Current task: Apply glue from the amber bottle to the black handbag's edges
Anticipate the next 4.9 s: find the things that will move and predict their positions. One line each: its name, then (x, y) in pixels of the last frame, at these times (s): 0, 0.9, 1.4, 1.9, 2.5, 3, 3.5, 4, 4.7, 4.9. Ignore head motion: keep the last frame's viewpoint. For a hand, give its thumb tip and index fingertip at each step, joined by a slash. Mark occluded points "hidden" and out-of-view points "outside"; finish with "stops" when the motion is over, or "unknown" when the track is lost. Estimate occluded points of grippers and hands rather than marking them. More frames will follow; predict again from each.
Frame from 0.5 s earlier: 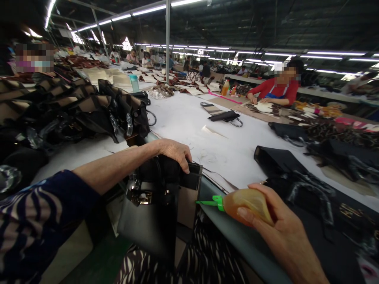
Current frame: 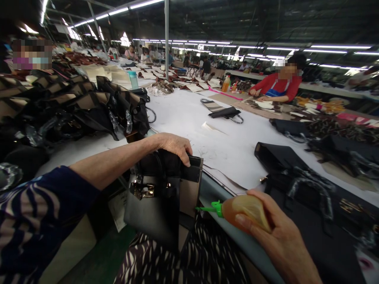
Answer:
black handbag with tan side panel: (165, 197) (177, 173) (195, 136) (188, 149) (187, 153) (187, 157) (186, 159) stops
amber glue bottle with green nozzle: (243, 212) (240, 208) (252, 172) (242, 166) (233, 160) (233, 164) (234, 166) (235, 167) (234, 172) (234, 173)
left hand: (189, 166)/(187, 167) (190, 153)/(190, 151) (206, 116)/(208, 114) (206, 142)/(206, 141) (203, 148)/(203, 148) (201, 155)/(202, 154) (199, 159)/(201, 157) (199, 160)/(201, 158) stops
right hand: (240, 211)/(245, 195) (238, 206)/(244, 194) (256, 168)/(253, 167) unknown

